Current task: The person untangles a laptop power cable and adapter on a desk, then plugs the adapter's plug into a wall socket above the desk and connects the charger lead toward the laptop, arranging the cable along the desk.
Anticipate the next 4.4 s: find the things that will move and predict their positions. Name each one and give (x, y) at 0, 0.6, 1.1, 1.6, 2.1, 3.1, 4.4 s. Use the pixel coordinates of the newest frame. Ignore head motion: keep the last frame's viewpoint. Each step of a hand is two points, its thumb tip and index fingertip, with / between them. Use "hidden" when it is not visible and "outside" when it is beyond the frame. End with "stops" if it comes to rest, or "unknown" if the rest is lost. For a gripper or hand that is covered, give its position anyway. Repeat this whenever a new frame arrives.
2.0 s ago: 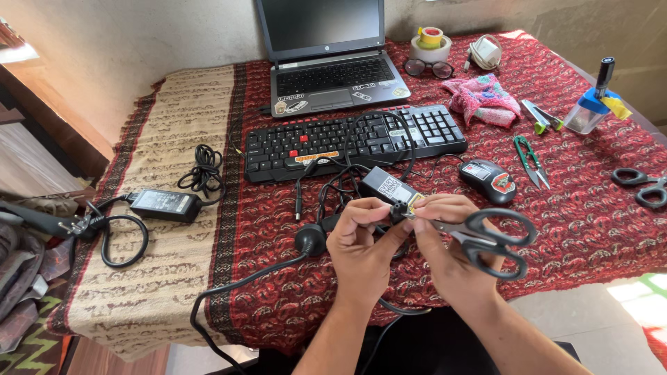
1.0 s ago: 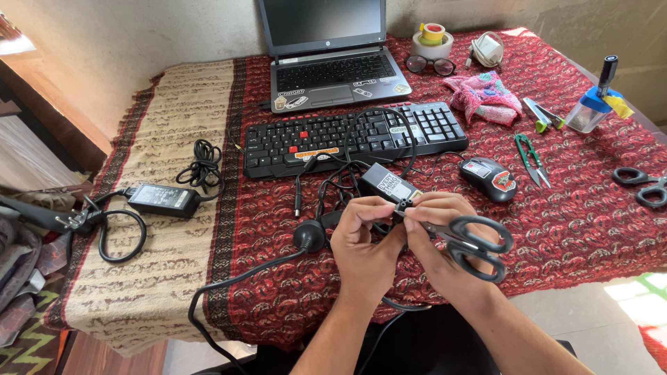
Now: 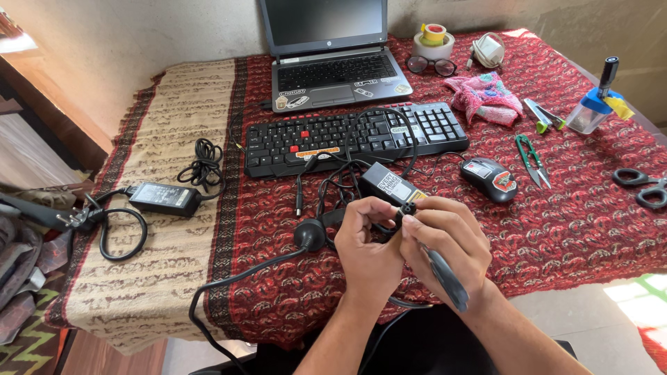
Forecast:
black-handled scissors: (443, 273) (460, 246) (486, 186) (458, 166) (447, 171) hidden hidden
black power adapter with yellow and white stickers: (392, 185) (392, 185) (392, 185) (392, 185) (392, 185) (392, 185) (441, 213)
black power cord with round plug: (308, 235) (309, 236) (310, 237) (312, 239) (311, 240) (314, 244) (377, 293)
left hand: (411, 218)/(389, 208) (408, 220)/(385, 206) (406, 216)/(390, 193) (383, 213)/(384, 185) (380, 211)/(377, 197) (428, 207)/(421, 173) (429, 206)/(422, 202)
right hand: (405, 222)/(410, 218) (401, 235)/(405, 227) (457, 183)/(441, 188) (445, 181)/(442, 209) (441, 187)/(453, 201) (439, 206)/(429, 179) (511, 174)/(493, 151)

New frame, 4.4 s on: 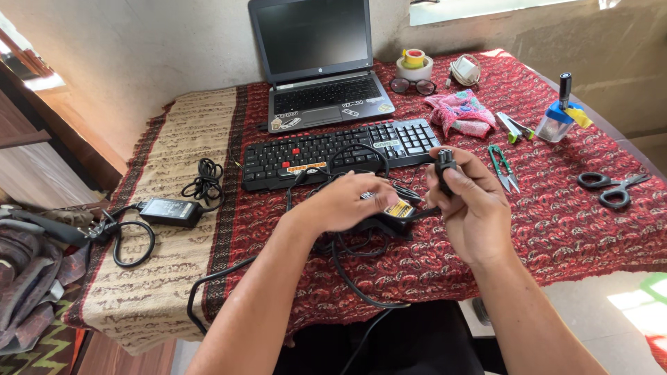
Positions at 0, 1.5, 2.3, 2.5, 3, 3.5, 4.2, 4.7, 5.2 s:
black power adapter with yellow and white stickers: (392, 206) (368, 160) (379, 170) (376, 168) (374, 168) (377, 174) (385, 182) (378, 185) (349, 168)
black power cord with round plug: (344, 276) (349, 270) (356, 276) (353, 279) (340, 284) (339, 283) (334, 287) (324, 288) (294, 237)
left hand: (393, 203)/(391, 201) (363, 177)/(362, 123) (367, 192)/(389, 135) (363, 186)/(382, 131) (358, 183)/(388, 136) (355, 189)/(392, 147) (347, 191)/(400, 157) (346, 180)/(397, 164) (341, 172)/(356, 172)
right hand: (451, 172)/(437, 154) (476, 172)/(464, 154) (434, 194)/(434, 167) (455, 175)/(438, 164) (438, 183)/(421, 185) (433, 188)/(419, 190) (432, 190)/(420, 193) (416, 197)/(398, 186) (411, 188)/(392, 178)

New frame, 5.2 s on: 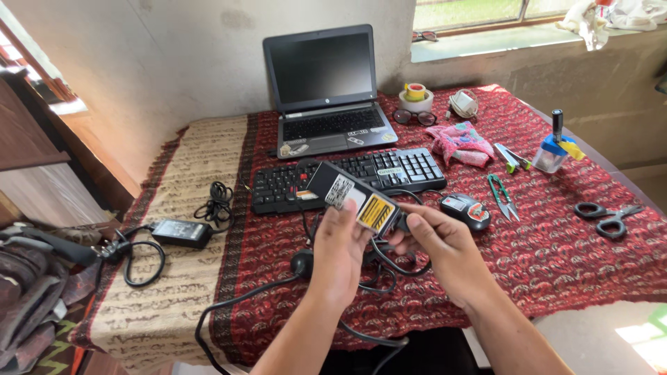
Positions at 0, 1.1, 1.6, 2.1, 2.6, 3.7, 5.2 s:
black power adapter with yellow and white stickers: (353, 198) (373, 191) (366, 199) (367, 199) (357, 196) (369, 91) (264, 33)
black power cord with round plug: (302, 264) (308, 265) (308, 269) (309, 265) (310, 266) (300, 272) (154, 40)
left hand: (347, 203)/(360, 202) (386, 165)/(384, 166) (371, 172)/(374, 177) (372, 174)/(374, 176) (353, 165)/(360, 173) (317, 233)/(285, 195) (137, 27)/(150, 30)
right hand: (412, 217)/(394, 208) (415, 229)/(403, 247) (403, 232)/(398, 242) (406, 232)/(403, 241) (410, 230)/(402, 247) (411, 119)/(387, 122) (297, 44)/(280, 70)

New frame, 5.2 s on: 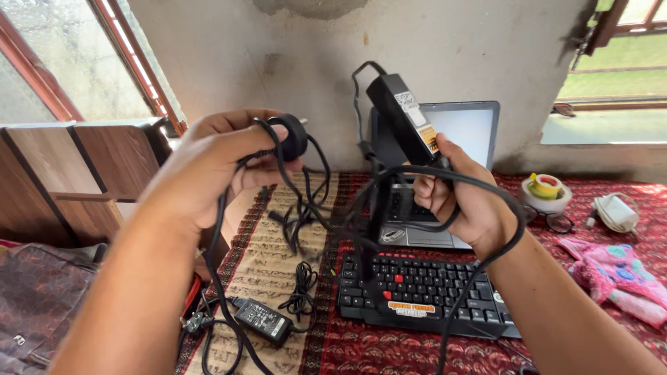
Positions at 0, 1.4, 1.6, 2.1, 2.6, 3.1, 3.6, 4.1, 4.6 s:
black power adapter with yellow and white stickers: (403, 118) (372, 79) (373, 58) outside outside outside (237, 6) (274, 89) (304, 149)
black power cord with round plug: (288, 138) (330, 78) (332, 56) outside outside outside (163, 8) (216, 89) (251, 151)
left hand: (275, 129)/(285, 122) (326, 69)/(324, 72) (328, 45)/(325, 52) outside outside outside outside/(170, 12) (225, 80)/(225, 84) (260, 154)/(248, 149)
right hand: (442, 135)/(414, 163) (380, 90)/(387, 107) (387, 66)/(387, 82) outside outside outside outside/(257, 19) (285, 83)/(287, 104) (320, 141)/(316, 160)

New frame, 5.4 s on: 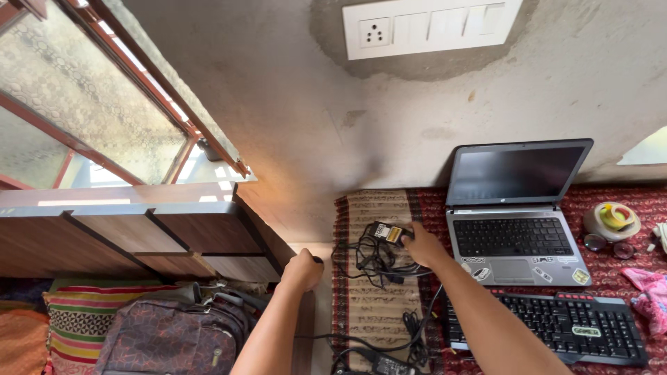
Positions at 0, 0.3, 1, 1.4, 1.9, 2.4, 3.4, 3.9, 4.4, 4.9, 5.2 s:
black power cord with round plug: (316, 260) (298, 251) (227, 192) (218, 200) (352, 287) (337, 274) (341, 244) (343, 239) (328, 246) (344, 254) (349, 252)
left hand: (318, 263)/(309, 259) (297, 255)/(302, 242) (206, 197)/(228, 182) (209, 204)/(216, 190) (341, 262)/(345, 283) (327, 275)/(337, 264) (350, 247)/(346, 224) (360, 235)/(350, 230) (343, 250)/(340, 242) (364, 275)/(353, 239) (363, 255)/(361, 252)
right hand: (403, 237)/(411, 225) (398, 249)/(423, 228) (398, 279)/(423, 281) (411, 244)/(412, 267) (347, 266)/(338, 277) (376, 268)/(373, 266) (364, 235)/(359, 233) (360, 260)/(357, 258) (420, 235)/(412, 226) (366, 238)/(354, 230) (350, 245)/(339, 235)

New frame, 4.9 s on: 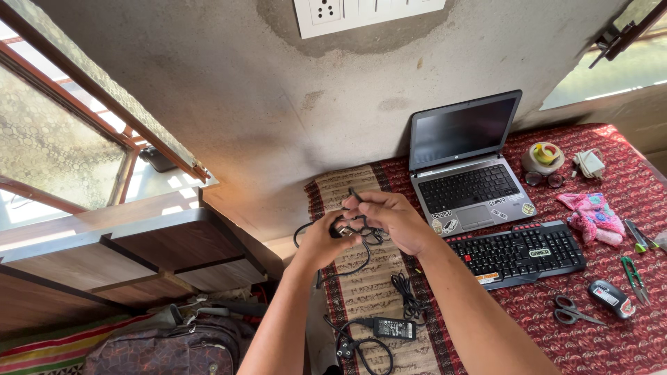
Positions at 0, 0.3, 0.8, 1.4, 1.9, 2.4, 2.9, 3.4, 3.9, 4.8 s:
black power adapter with yellow and white stickers: (372, 214) (372, 215) (372, 216) (365, 217) (372, 223) (378, 227) (364, 229) (353, 230) (356, 233) (360, 233)
black power cord with round plug: (339, 228) (342, 226) (337, 231) (339, 234) (324, 221) (324, 219) (328, 244) (333, 250) (333, 237) (341, 208)
left hand: (363, 241)/(343, 214) (357, 225)/(353, 224) (338, 214)/(347, 213) (343, 215)/(351, 217) (337, 232)/(323, 209) (333, 217)/(324, 204) (341, 225)/(324, 204) (341, 228)/(320, 210) (339, 225)/(334, 217) (339, 210)/(333, 190)
right hand: (362, 204)/(348, 200) (349, 213)/(336, 207) (375, 239)/(371, 232) (377, 239)/(380, 231) (378, 232)/(389, 237) (382, 226)/(385, 221) (370, 235)/(364, 226) (354, 227)/(350, 221) (373, 237)/(370, 235) (380, 229)/(374, 229)

